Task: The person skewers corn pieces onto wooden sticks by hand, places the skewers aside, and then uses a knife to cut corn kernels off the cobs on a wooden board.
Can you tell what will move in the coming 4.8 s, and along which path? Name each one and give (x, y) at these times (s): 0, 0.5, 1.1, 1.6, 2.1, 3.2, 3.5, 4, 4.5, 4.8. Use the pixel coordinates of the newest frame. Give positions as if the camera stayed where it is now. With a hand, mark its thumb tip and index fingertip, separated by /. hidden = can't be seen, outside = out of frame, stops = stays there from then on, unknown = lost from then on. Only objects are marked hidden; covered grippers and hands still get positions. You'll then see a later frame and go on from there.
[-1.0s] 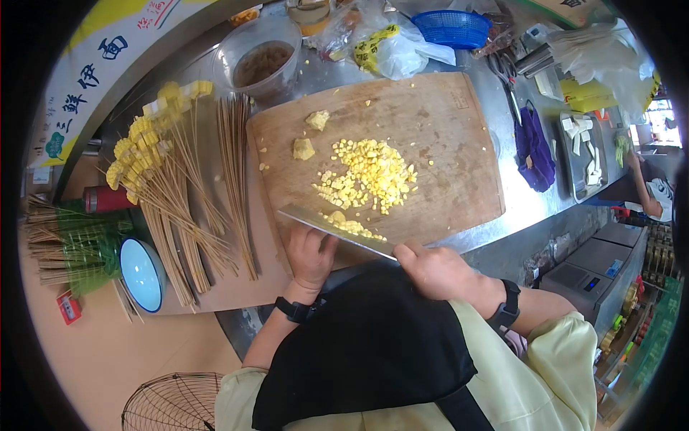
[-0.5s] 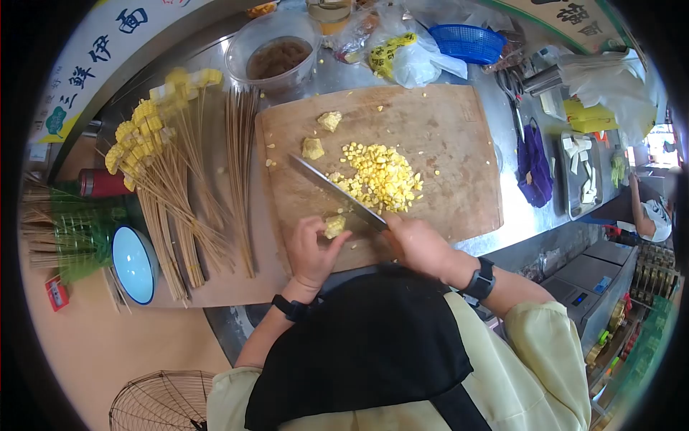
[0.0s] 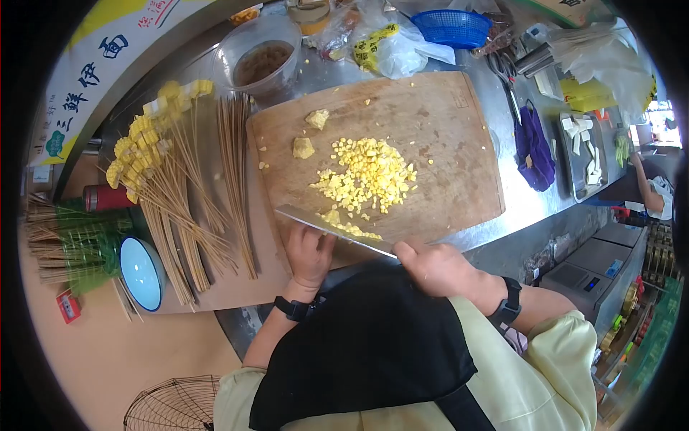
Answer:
cleaver with wooden handle: (338, 232) (329, 206) (365, 172) (372, 166) (458, 176) (388, 142) (408, 112) (295, 147) (399, 125) (392, 153)
long corn cob piece: (331, 219) (332, 227) (310, 219) (305, 223) stops
short corn cob chunk: (304, 148) (304, 148) (304, 148) (304, 148) (304, 148) (299, 142) (275, 181) (245, 240) (271, 209) (287, 219)
short corn cob chunk: (317, 119) (317, 119) (317, 119) (317, 119) (317, 119) (317, 119) (321, 121) (252, 255) (252, 193) (271, 195)
pile of yellow corn kernels: (366, 175) (362, 175) (361, 192) (373, 184) (382, 178) (367, 174) stops
left hand: (333, 230)/(325, 222) (337, 230)/(324, 222) (309, 237)/(299, 230) (365, 176)/(414, 169) (358, 151)/(370, 145) (302, 139)/(291, 115) (323, 128)/(321, 108) (225, 237)/(229, 228) (258, 184)/(258, 179) (281, 189)/(283, 181)
right hand: (413, 265)/(406, 253) (386, 238)/(383, 225) (416, 230)/(417, 225) (443, 225)/(430, 221) (508, 219)/(509, 226) (460, 171)/(455, 161) (461, 147)/(457, 140) (353, 130)/(340, 130) (454, 148)/(449, 142) (468, 187)/(464, 178)

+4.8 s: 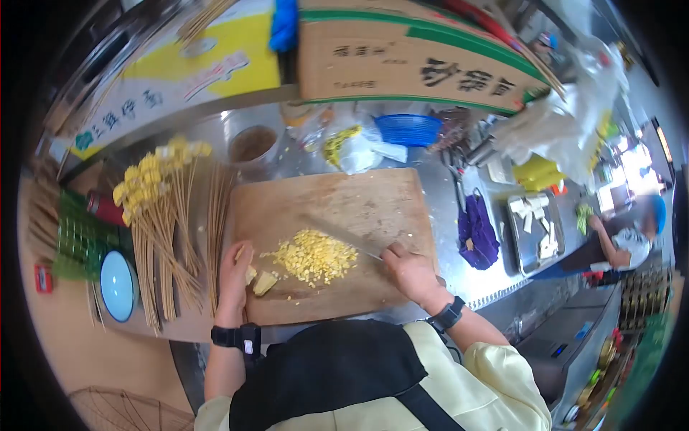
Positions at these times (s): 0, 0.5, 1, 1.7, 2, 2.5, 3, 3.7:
cleaver with wooden handle: (342, 236) (389, 201) stops
long corn cob piece: (265, 282) (265, 282) (265, 282) (380, 292) (461, 346) (448, 386) hidden hidden
short corn cob chunk: (250, 275) (287, 257) (429, 323) (444, 336) (427, 348) hidden hidden hidden
short corn cob chunk: (240, 253) (289, 283) (445, 319) (463, 334) (445, 344) hidden hidden hidden
left hand: (247, 249)/(250, 244) (288, 276)/(295, 247) (405, 309)/(422, 281) (382, 305)/(388, 278) (449, 355)/(476, 335) (382, 328)/(390, 316) (288, 373)/(291, 360) (301, 258)/(282, 235)
right hand: (394, 265)/(391, 257) (396, 255)/(399, 241) (468, 314)/(451, 315) (482, 328)/(465, 319) (468, 340)/(448, 330) (449, 387)/(449, 385) (439, 314)/(433, 313) (396, 274)/(397, 262)

